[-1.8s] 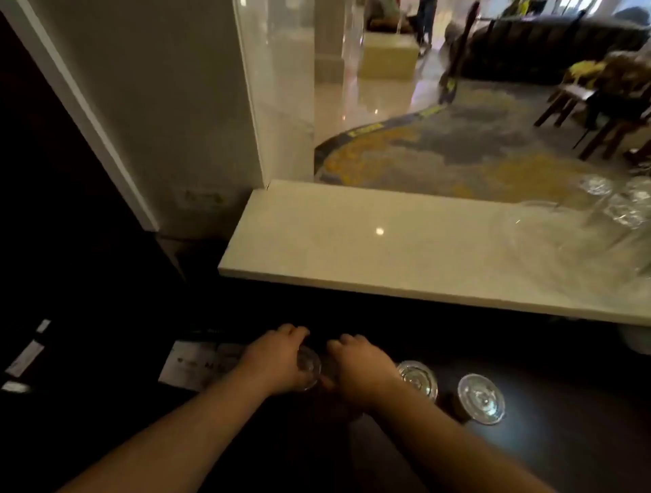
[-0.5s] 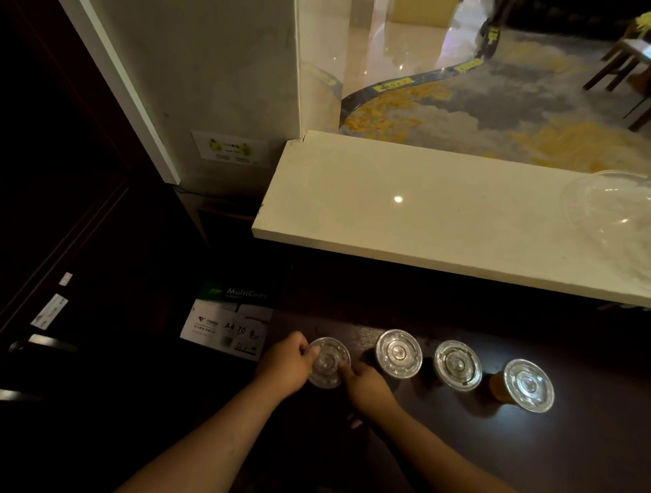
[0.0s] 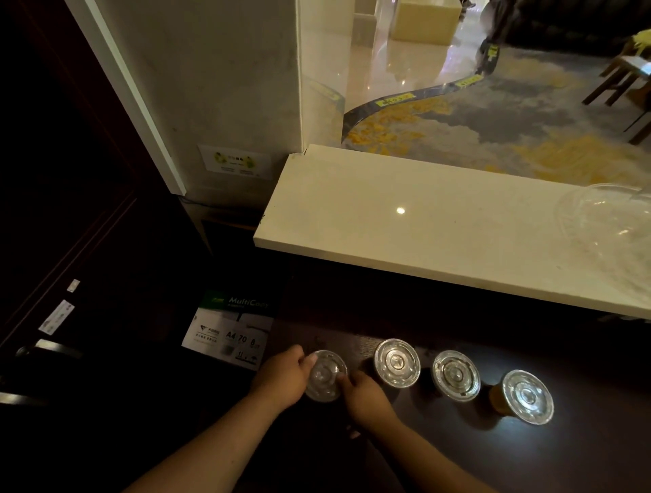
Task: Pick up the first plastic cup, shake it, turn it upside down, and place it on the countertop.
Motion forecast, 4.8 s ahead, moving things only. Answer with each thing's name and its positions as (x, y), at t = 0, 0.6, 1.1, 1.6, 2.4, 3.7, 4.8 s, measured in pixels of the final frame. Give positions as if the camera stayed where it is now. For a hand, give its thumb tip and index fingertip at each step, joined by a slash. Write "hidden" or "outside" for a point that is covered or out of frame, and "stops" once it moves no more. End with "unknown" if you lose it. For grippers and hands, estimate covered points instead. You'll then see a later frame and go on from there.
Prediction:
lidded plastic cup of reddish-brown drink: (324, 376) (336, 372) (333, 337) (505, 32) outside outside (482, 70)
left hand: (314, 353)/(302, 370) (354, 380)/(340, 337) (348, 352)/(346, 321) outside/(468, 14) outside outside outside/(472, 5)
right hand: (339, 369)/(341, 383) (358, 371)/(341, 383) (351, 345)/(330, 358) outside outside outside (520, 95)/(504, 68)

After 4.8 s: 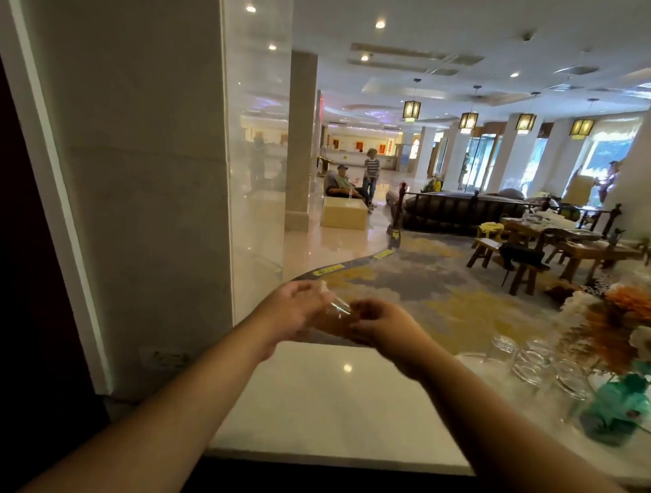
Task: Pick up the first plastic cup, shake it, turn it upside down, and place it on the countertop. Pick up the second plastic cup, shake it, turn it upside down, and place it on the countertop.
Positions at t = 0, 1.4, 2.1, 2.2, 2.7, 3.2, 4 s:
lidded plastic cup of reddish-brown drink: (334, 316) (291, 377) stops
left hand: (336, 288)/(321, 287) outside outside outside outside outside outside
right hand: (354, 333)/(344, 315) outside outside outside outside outside outside

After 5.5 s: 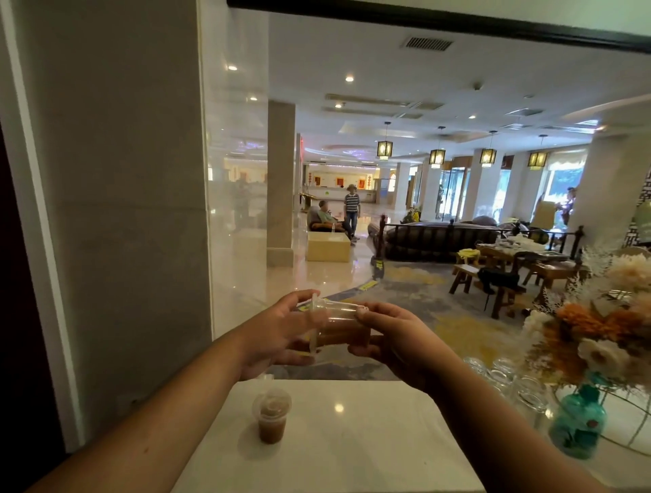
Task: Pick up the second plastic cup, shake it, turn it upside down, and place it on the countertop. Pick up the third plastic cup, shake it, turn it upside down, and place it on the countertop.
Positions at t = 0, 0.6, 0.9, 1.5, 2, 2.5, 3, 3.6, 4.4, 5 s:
lidded plastic cup of reddish-brown drink: (339, 324) (342, 323) (344, 310) (343, 314) (347, 317) (346, 323) (345, 344) (325, 411) (319, 422) (319, 422)
left hand: (326, 313)/(323, 296) (327, 295)/(329, 303) (327, 299)/(331, 299) (324, 314)/(371, 328) (330, 317)/(373, 330) (326, 323)/(369, 334) (356, 333)/(337, 317) (333, 420)/(328, 391) outside outside
right hand: (358, 315)/(347, 310) (361, 322)/(354, 303) (362, 294)/(356, 292) (335, 280)/(337, 270) (343, 283)/(341, 276) (340, 291)/(339, 281) (364, 370)/(358, 352) (323, 438)/(317, 426) outside outside

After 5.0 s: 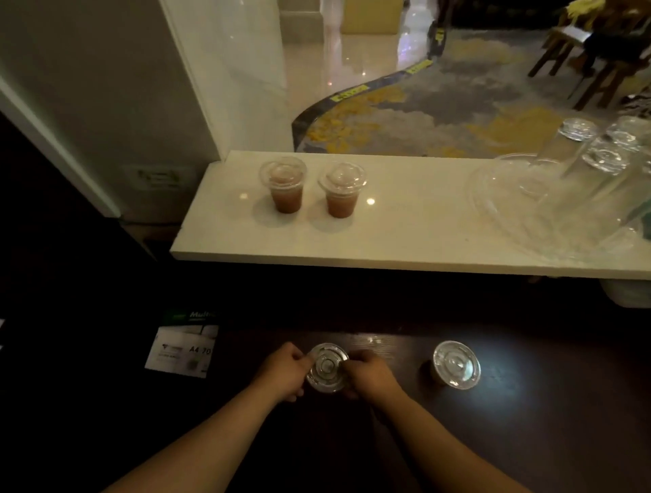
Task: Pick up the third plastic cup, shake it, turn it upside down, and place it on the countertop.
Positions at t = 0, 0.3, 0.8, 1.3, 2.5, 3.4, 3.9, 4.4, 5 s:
lidded plastic cup of dark green drink: (328, 368) (327, 367) (328, 364) (328, 365) (339, 360) (362, 133) (371, 43) (373, 38) outside
left hand: (312, 353)/(304, 360) (310, 362)/(306, 373) (316, 350)/(308, 360) (317, 345)/(307, 357) (356, 367)/(337, 323) (346, 59)/(356, 130) outside outside outside
right hand: (341, 366)/(340, 365) (337, 357)/(344, 371) (338, 359)/(342, 372) (337, 362)/(341, 373) (359, 354)/(335, 365) (396, 121)/(379, 105) (410, 12)/outside outside outside

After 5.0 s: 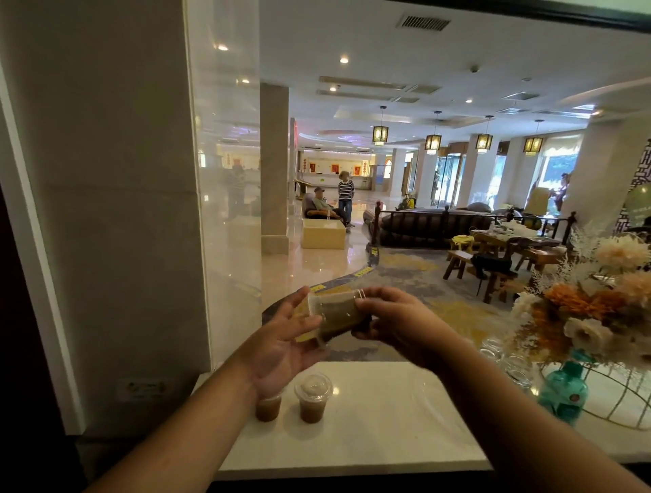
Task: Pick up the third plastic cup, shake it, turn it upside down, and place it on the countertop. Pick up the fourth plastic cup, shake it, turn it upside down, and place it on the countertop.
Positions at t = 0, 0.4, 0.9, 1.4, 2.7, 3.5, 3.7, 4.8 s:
lidded plastic cup of dark green drink: (338, 312) (346, 295) (352, 306) (354, 310) (363, 389) (361, 400) stops
left hand: (324, 318)/(318, 294) (326, 303)/(366, 313) (331, 310)/(376, 324) (332, 313)/(378, 327) (376, 397)/(366, 370) outside outside outside
right hand: (358, 303)/(352, 298) (343, 266)/(340, 259) (348, 275)/(341, 264) (350, 279)/(344, 268) (362, 410)/(356, 401) outside outside outside

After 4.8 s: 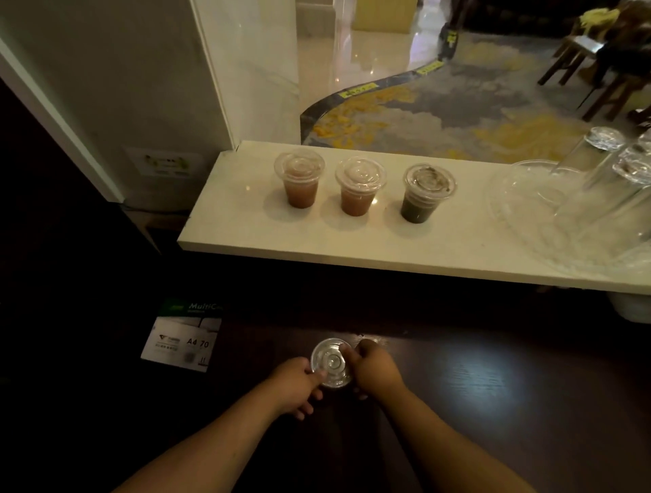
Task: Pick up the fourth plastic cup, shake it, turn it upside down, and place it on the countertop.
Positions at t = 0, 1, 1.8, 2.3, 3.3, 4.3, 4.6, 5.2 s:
lidded plastic cup of orange drink: (333, 363) (336, 365) (336, 358) (347, 358) (424, 156) (441, 150) (451, 142) (480, 71)
left hand: (323, 371)/(320, 377) (324, 356)/(317, 367) (341, 350)/(326, 322) (355, 370)/(352, 329) (433, 71)/(408, 103) (449, 63)/(427, 97) (459, 84)/(434, 74) (450, 52)/(537, 113)
right hand: (342, 344)/(353, 353) (349, 351)/(354, 359) (353, 345)/(346, 362) (367, 357)/(345, 366) (466, 128)/(449, 118) (492, 130)/(474, 107) (502, 117)/(476, 121) outside

